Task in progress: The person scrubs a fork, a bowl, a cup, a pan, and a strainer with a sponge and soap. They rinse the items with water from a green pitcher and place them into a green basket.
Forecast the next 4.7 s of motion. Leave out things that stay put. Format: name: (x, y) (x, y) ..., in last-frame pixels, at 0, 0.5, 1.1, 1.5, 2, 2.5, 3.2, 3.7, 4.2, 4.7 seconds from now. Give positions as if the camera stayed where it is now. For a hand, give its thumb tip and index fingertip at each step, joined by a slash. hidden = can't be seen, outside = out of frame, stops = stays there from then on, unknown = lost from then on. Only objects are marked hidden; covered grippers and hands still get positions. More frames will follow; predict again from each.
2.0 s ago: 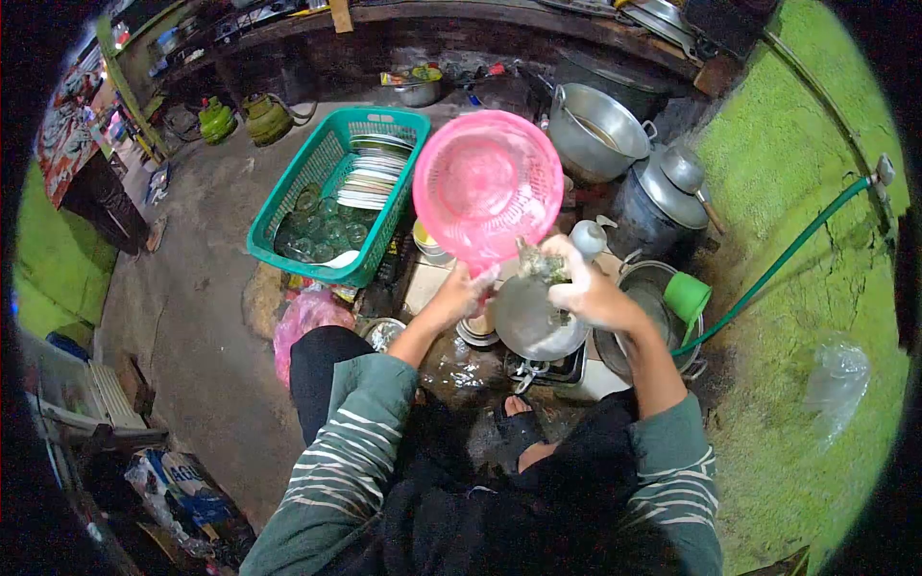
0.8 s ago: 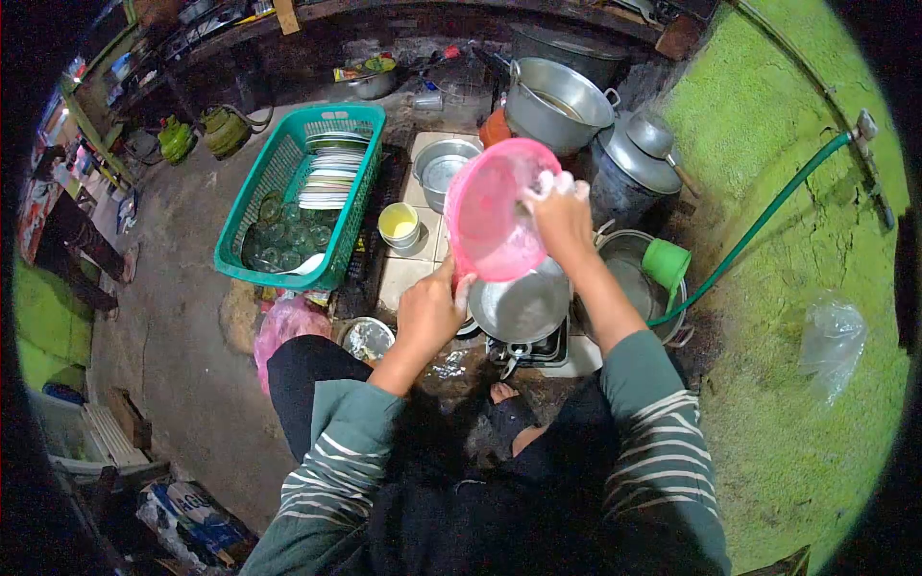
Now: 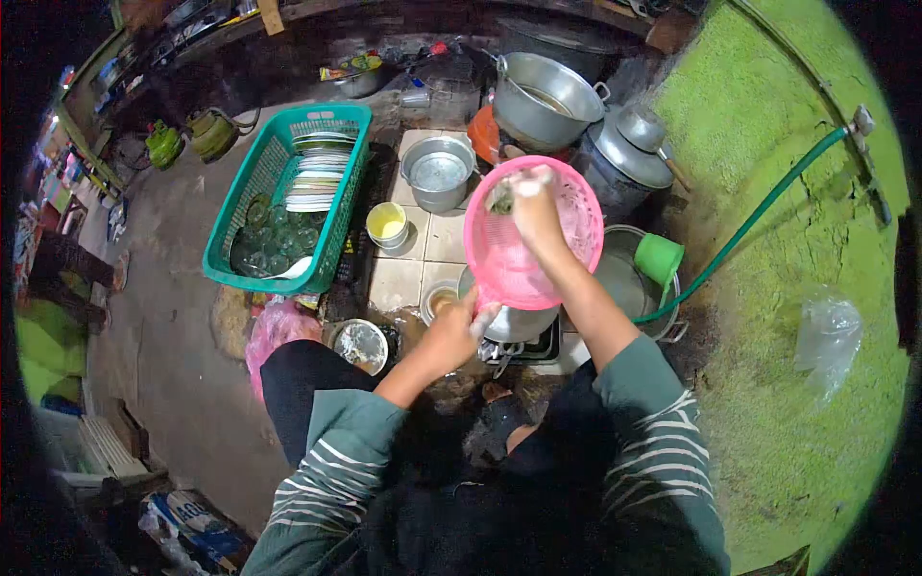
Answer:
pink plastic strainer: (533, 233) (542, 231) (520, 215) (534, 231) (491, 206) (531, 253) (402, 175) (404, 190) (427, 216) (445, 288)
soapy scrubbing sponge: (504, 197) (519, 197) (489, 245) (524, 190) (539, 198) (548, 185) (704, 301) hidden hidden hidden
left hand: (493, 307)/(482, 285) (503, 308)/(492, 284) (488, 296)/(472, 267) (498, 309)/(490, 275) (470, 289)/(459, 266) (497, 318)/(482, 295) (384, 241)/(392, 240) (383, 248)/(388, 248) (405, 276)/(408, 290) (422, 328)/(421, 349)
right hand: (510, 180)/(511, 181) (517, 197)/(518, 180) (498, 248)/(488, 235) (527, 192)/(526, 173) (543, 187)/(546, 176) (545, 188)/(545, 179) (701, 294)/(704, 288) (617, 497)/(627, 495) (660, 398)/(654, 414) (659, 262)/(682, 276)

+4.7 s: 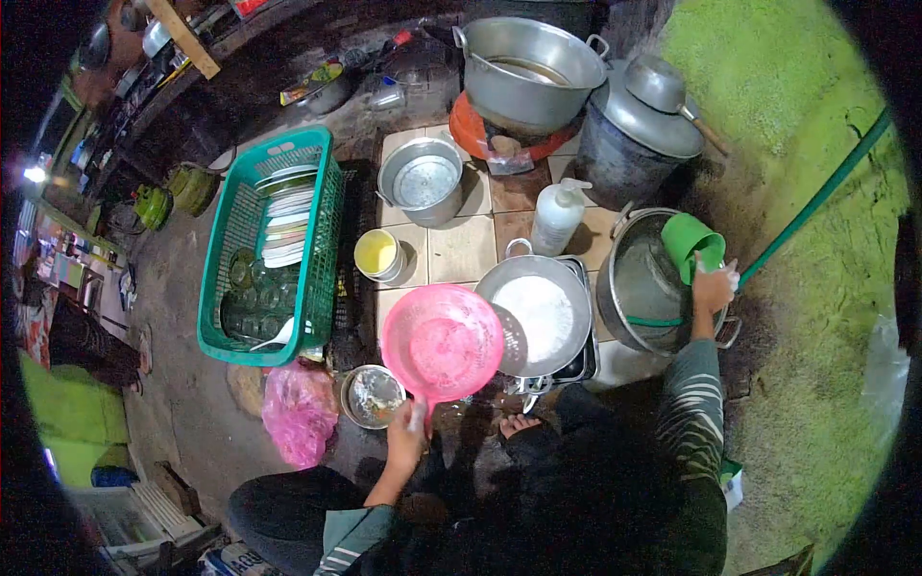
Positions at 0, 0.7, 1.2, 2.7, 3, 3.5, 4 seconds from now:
pink plastic strainer: (441, 343) (514, 349) (527, 311) (545, 299) (557, 302) (564, 307) (554, 289)
green plastic water dipper: (691, 245) (668, 266) (640, 254) (673, 256) (655, 264) (641, 249) (608, 240)
left hand: (419, 398)/(423, 418) (488, 397)/(487, 408) (538, 367)/(548, 357) (531, 357)/(518, 356) (525, 353)/(510, 347) (531, 352)/(518, 340) (527, 339)/(511, 323)
right hand: (703, 254)/(730, 266) (670, 305)/(682, 300) (593, 315)/(596, 301) (671, 306)/(678, 305) (651, 303)/(653, 318) (620, 301)/(621, 306) (598, 298)/(606, 298)

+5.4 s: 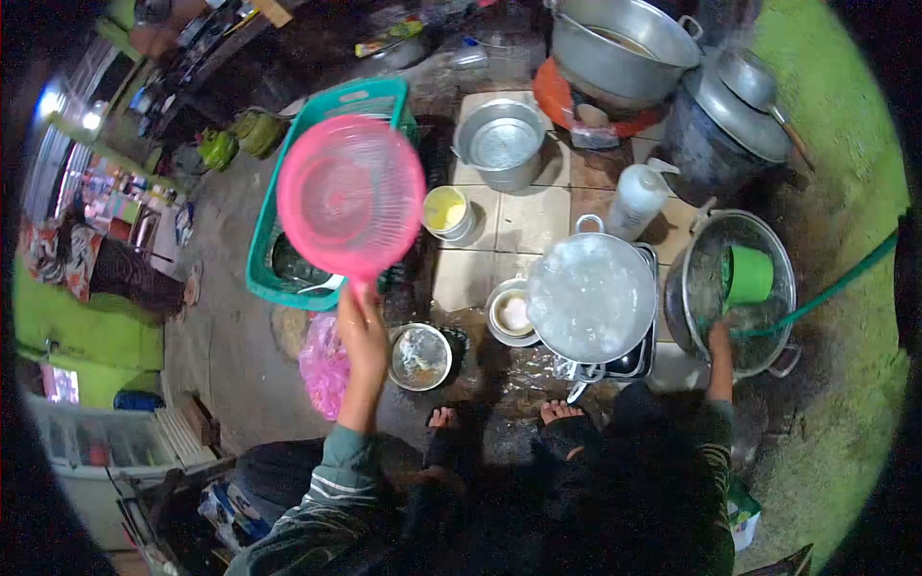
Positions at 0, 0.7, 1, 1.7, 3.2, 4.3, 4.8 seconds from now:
pink plastic strainer: (350, 196) (295, 243) (296, 249) (312, 246) stops
green plastic water dipper: (745, 275) (734, 278) (729, 276) (719, 286) (567, 273) (640, 217) (685, 254)
small white ceramic cup: (514, 311) (514, 311) (514, 311) hidden (515, 315) (555, 302) (502, 232)
left hand: (367, 289)/(368, 288) (308, 268)/(311, 266) (317, 271)/(318, 271) (524, 337)/(515, 286) (504, 301)/(506, 290) (553, 292)/(557, 293) (511, 238)/(497, 195)
right hand: (713, 318)/(715, 313) (710, 322)/(715, 317) (719, 333)/(713, 337) (703, 364)/(701, 358) (584, 340)/(589, 319) (632, 304)/(642, 289) (665, 324)/(679, 309)

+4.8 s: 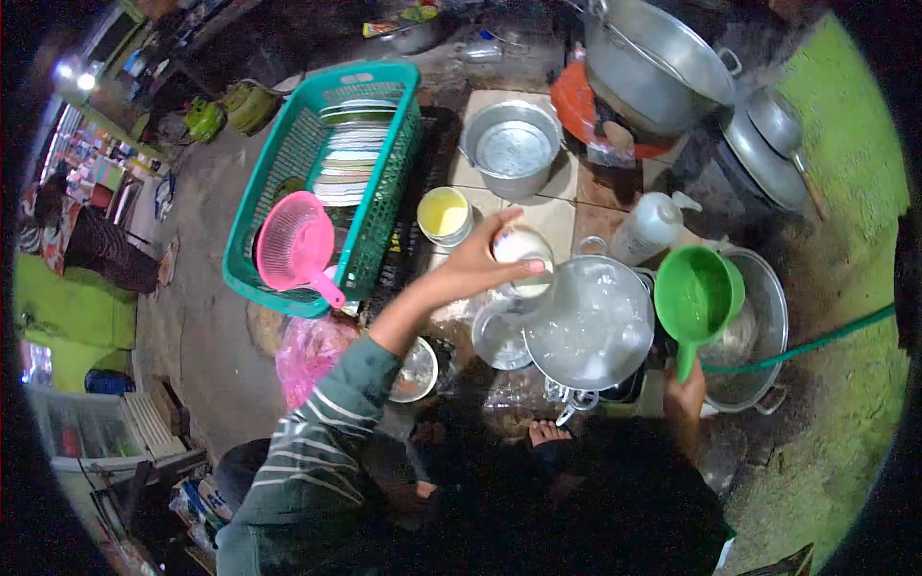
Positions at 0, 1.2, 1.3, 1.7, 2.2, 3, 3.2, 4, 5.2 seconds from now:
green plastic water dipper: (697, 294) (750, 345) (746, 348) (722, 313) (722, 313) (597, 309) (623, 280) (684, 270) (686, 337)
small white ceramic cup: (523, 259) (313, 180) stops
small steel cup: (503, 334) (503, 334) (503, 334) (503, 334) (507, 320) (533, 326) (557, 321) (552, 344) (307, 155)
left hand: (535, 270)/(518, 216) (291, 147)/(294, 148) (293, 123)/(286, 125) (493, 314)/(506, 286) (513, 365)/(520, 317) (532, 304)/(537, 310) (551, 318)/(550, 297) (561, 343)/(560, 341) (295, 154)/(301, 152)
right hand: (669, 363)/(683, 348) (737, 389)/(746, 392) (737, 385)/(746, 389) (710, 353)/(713, 348) (709, 378)/(701, 377) (607, 383)/(610, 362) (622, 364)/(631, 337) (668, 340)/(689, 312) (683, 397)/(693, 378)

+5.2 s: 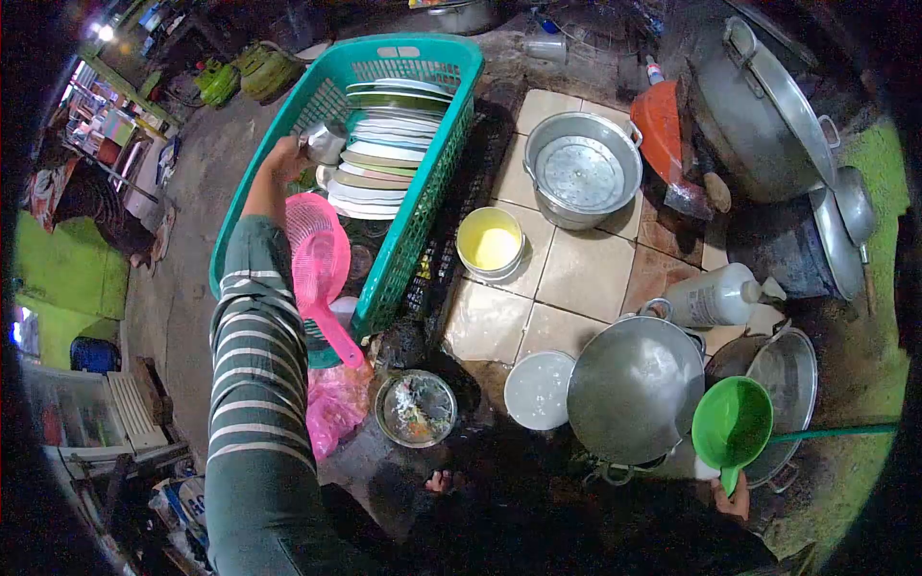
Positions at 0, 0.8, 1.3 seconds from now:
green plastic water dipper: (732, 422) (748, 424) (775, 391)
left hand: (309, 137)/(317, 136) (313, 170)/(314, 164) (443, 140)/(453, 112)
right hand: (717, 484)/(728, 463) (726, 482)/(739, 466) (745, 430)/(756, 423)

